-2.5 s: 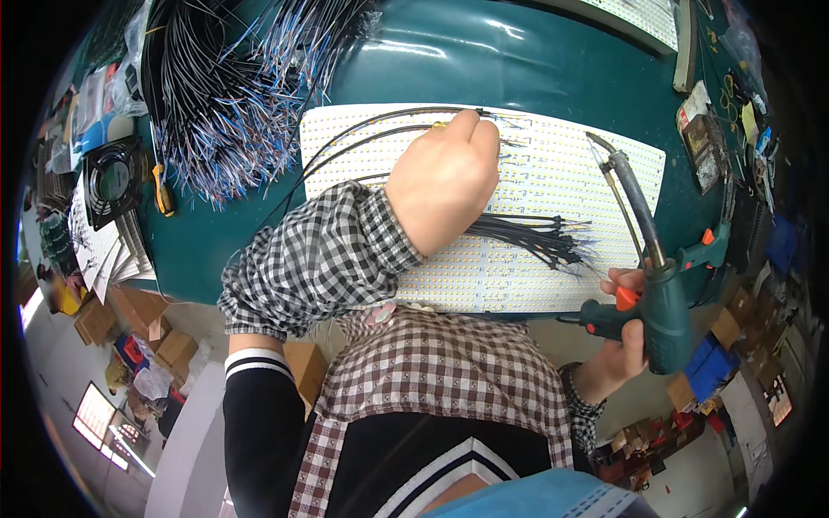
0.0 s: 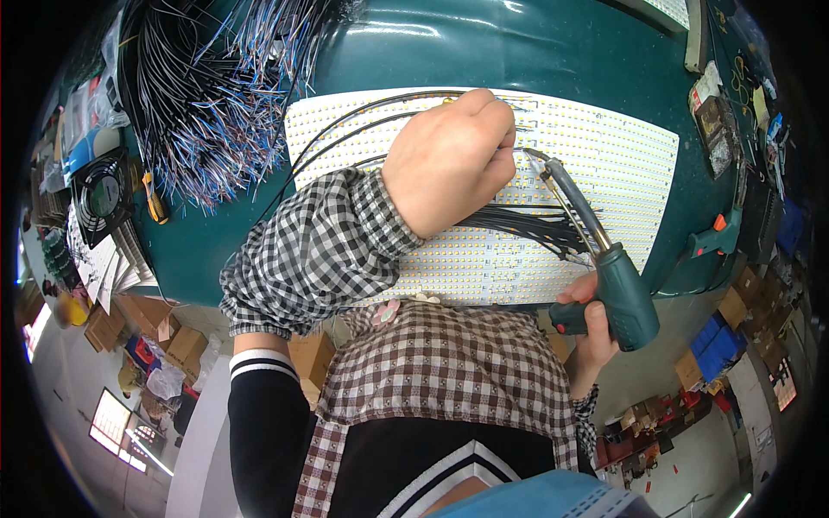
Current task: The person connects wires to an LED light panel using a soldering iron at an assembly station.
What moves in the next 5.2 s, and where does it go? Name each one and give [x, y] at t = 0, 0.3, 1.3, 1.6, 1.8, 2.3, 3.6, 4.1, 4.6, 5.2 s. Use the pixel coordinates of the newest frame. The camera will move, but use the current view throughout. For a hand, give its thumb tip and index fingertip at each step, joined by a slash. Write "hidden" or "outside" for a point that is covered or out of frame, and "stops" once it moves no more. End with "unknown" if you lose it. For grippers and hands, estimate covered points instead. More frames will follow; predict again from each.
green soldering gun: [618, 278] [618, 279] [634, 281] [631, 280] [628, 281] [620, 279] [624, 280] [652, 289] [667, 302] [666, 286]
black two-core cable: [369, 161] [371, 159] [371, 153] [372, 145] [372, 144] [373, 142] [374, 139] [357, 129] [353, 80] [353, 80]
black two-core cable: hidden hidden hidden hidden hidden hidden hidden hidden [416, 204] [376, 187]
left hand: [498, 150]/[499, 141] [499, 150]/[500, 141] [505, 143]/[505, 133] [503, 147]/[503, 136] [502, 148]/[502, 137] [505, 145]/[504, 136] [504, 146]/[504, 135] [314, 152]/[313, 120] [513, 218]/[510, 204] [505, 174]/[510, 154]
right hand: [590, 308]/[584, 282] [589, 307]/[584, 282] [610, 307]/[609, 263] [610, 310]/[607, 267] [604, 312]/[596, 277] [595, 311]/[585, 285] [599, 309]/[585, 288] [636, 315]/[629, 264] [651, 328]/[652, 265] [648, 318]/[644, 258]

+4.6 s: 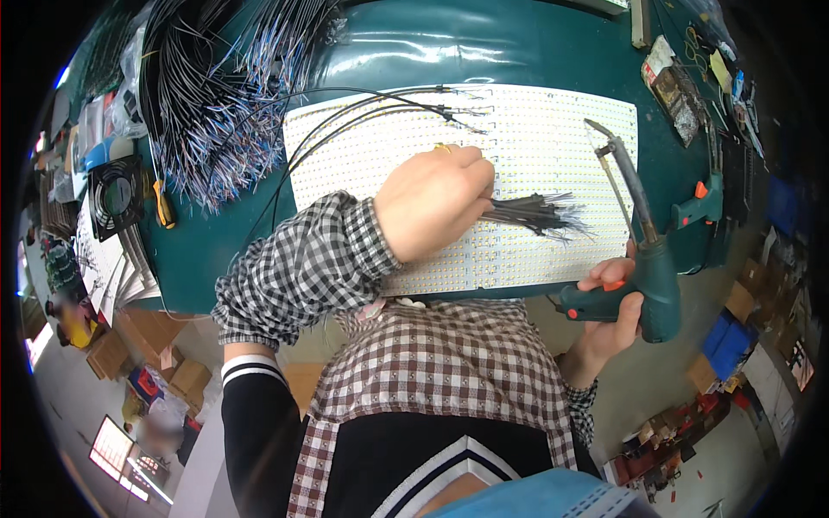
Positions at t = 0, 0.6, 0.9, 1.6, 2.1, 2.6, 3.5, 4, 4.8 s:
green soldering gun: [654, 269] [651, 253] [648, 257] [619, 188] [613, 190] [614, 184] [642, 243] [618, 273] [601, 273]
black two-core cable: [395, 197] [358, 182] [360, 178] [405, 200] [406, 200] [402, 201] [362, 179] stops
left hand: [487, 204]/[482, 191] [473, 163]/[475, 144] [480, 164]/[482, 152] [521, 242]/[522, 234] [521, 237]/[520, 229] [523, 221]/[525, 216] [478, 152]/[478, 145] stops
right hand: [642, 296]/[633, 238] [637, 287]/[624, 233] [635, 287]/[622, 234] [555, 230]/[582, 167] [546, 221]/[569, 186] [547, 208]/[571, 178] [617, 277]/[617, 225] [596, 302]/[588, 265] [577, 304]/[571, 267]

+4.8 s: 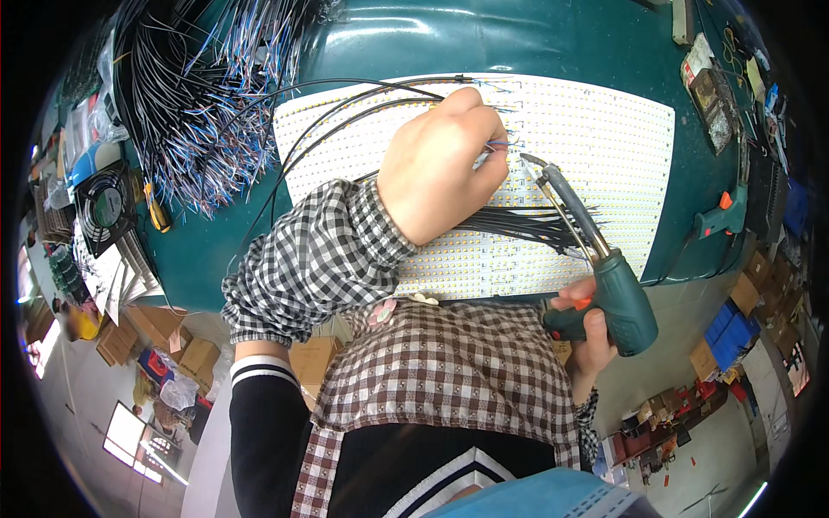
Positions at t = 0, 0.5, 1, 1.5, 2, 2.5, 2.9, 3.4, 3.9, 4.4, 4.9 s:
green soldering gun: [618, 282] [612, 279] [613, 281] [631, 282] [632, 280] [631, 281] [636, 279] [633, 283] [622, 286] [613, 280] [609, 277]
right hand: [591, 315]/[587, 271] [582, 311]/[580, 273] [581, 313]/[578, 282] [602, 313]/[595, 279] [613, 306]/[608, 262] [610, 307]/[608, 260] [613, 305]/[613, 260] [610, 313]/[607, 266] [593, 316]/[589, 276] [580, 312]/[580, 281] [584, 306]/[571, 286]

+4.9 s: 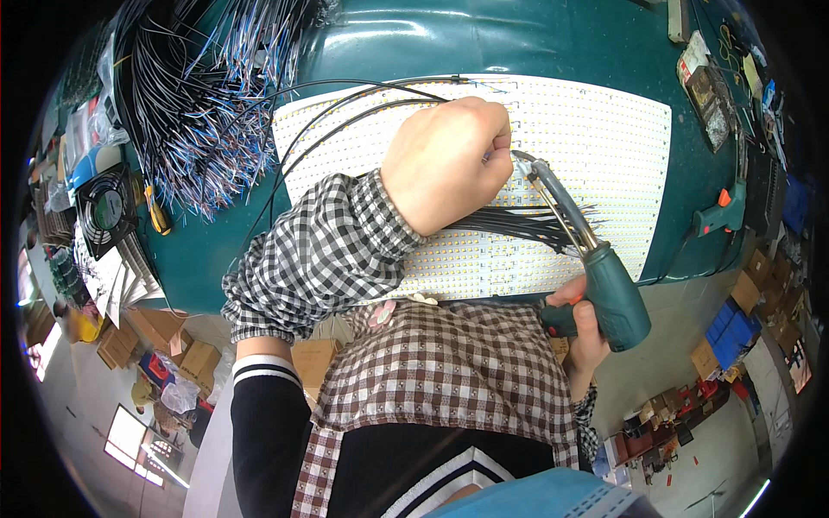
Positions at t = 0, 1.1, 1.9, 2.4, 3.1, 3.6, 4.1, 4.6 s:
green soldering gun: [607, 276] [645, 283] [661, 286] [655, 286] [628, 296] [613, 292] stops
black two-core cable: [369, 172] [344, 121] [332, 105] stops
black two-core cable: hidden hidden [375, 192] [364, 209] [366, 185] stops
left hand: [498, 151]/[495, 145] [305, 155]/[320, 124] [421, 184]/[420, 177] [497, 175]/[500, 167] [488, 169]/[488, 162] stops
right hand: [582, 305]/[570, 285] [622, 307]/[613, 274] [644, 313]/[644, 256] [637, 314]/[636, 258] [604, 327]/[598, 288] [584, 323]/[574, 301] [580, 316]/[569, 299] [586, 319]/[576, 297]

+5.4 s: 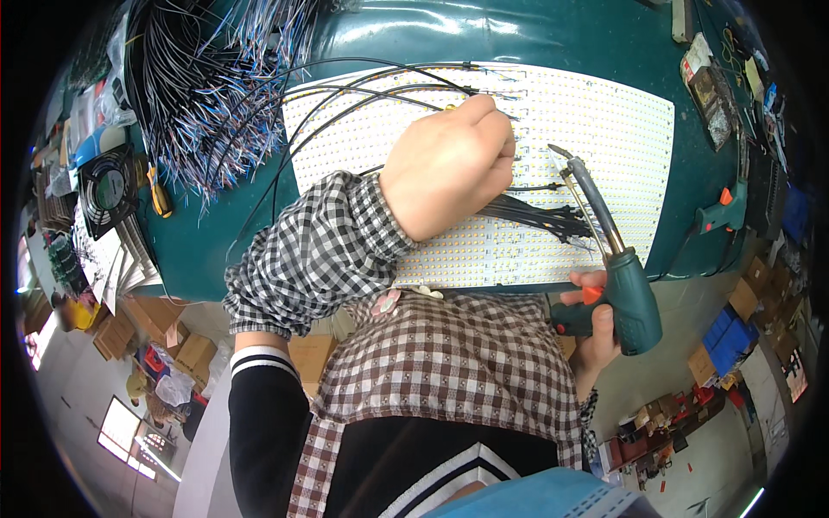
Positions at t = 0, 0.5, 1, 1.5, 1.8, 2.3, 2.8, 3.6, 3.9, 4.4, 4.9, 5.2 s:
green soldering gun: [627, 281] [623, 282] [615, 281] [612, 279] [610, 280] [620, 282] [648, 279] [660, 288] [651, 289] [636, 292] [625, 297] [612, 295]
black two-core cable: [373, 170] [378, 168] [378, 166] [378, 165] [379, 165] [377, 166] [361, 98] [353, 94] stops
black two-core cable: [447, 186] [447, 186] [447, 186] [447, 186] [447, 186] [447, 186] [447, 186] [366, 186] [369, 181] [374, 187] stops
left hand: [498, 160]/[497, 151] [503, 159]/[502, 151] [503, 157]/[502, 148] [503, 156]/[500, 147] [502, 156]/[501, 148] [501, 155]/[501, 146] [369, 157]/[383, 133] [469, 176]/[469, 166] [488, 169]/[488, 160] [494, 176]/[492, 173] [493, 168]/[491, 164] [491, 170]/[491, 165]
right hand: [603, 309]/[597, 269] [599, 312]/[591, 281] [586, 312]/[580, 284] [581, 311]/[577, 286] [579, 308]/[578, 284] [595, 311]/[583, 285] [631, 309]/[628, 254] [642, 315]/[642, 260] unknown

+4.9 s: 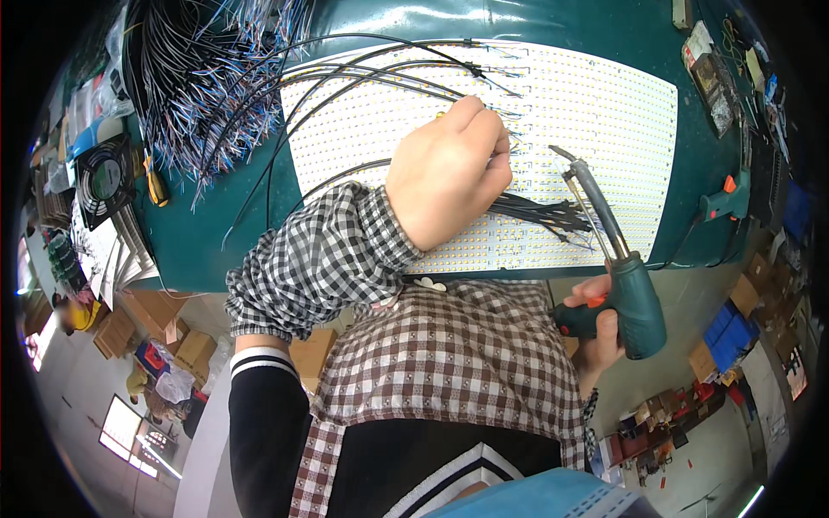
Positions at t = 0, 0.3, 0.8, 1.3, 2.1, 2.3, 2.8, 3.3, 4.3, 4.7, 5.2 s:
green soldering gun: [632, 285] [618, 283] [613, 280] [612, 282] [624, 285] [620, 284] [614, 281] [612, 279] [622, 283] [614, 282] [611, 280]
left hand: [495, 150]/[494, 146] [494, 153]/[493, 147] [494, 154]/[494, 148] [493, 153]/[493, 147] [498, 153]/[498, 146] [498, 152]/[498, 147] [498, 155]/[498, 148] [499, 154]/[498, 148] [506, 165]/[507, 153] [503, 154]/[502, 147] [504, 154]/[503, 147]
right hand: [609, 317]/[604, 274] [593, 313]/[586, 283] [581, 310]/[579, 285] [580, 310]/[577, 287] [601, 312]/[595, 272] [595, 313]/[587, 281] [583, 312]/[579, 285] [580, 309]/[577, 285] [599, 310]/[591, 272] [590, 311]/[581, 277] [584, 307]/[588, 262]

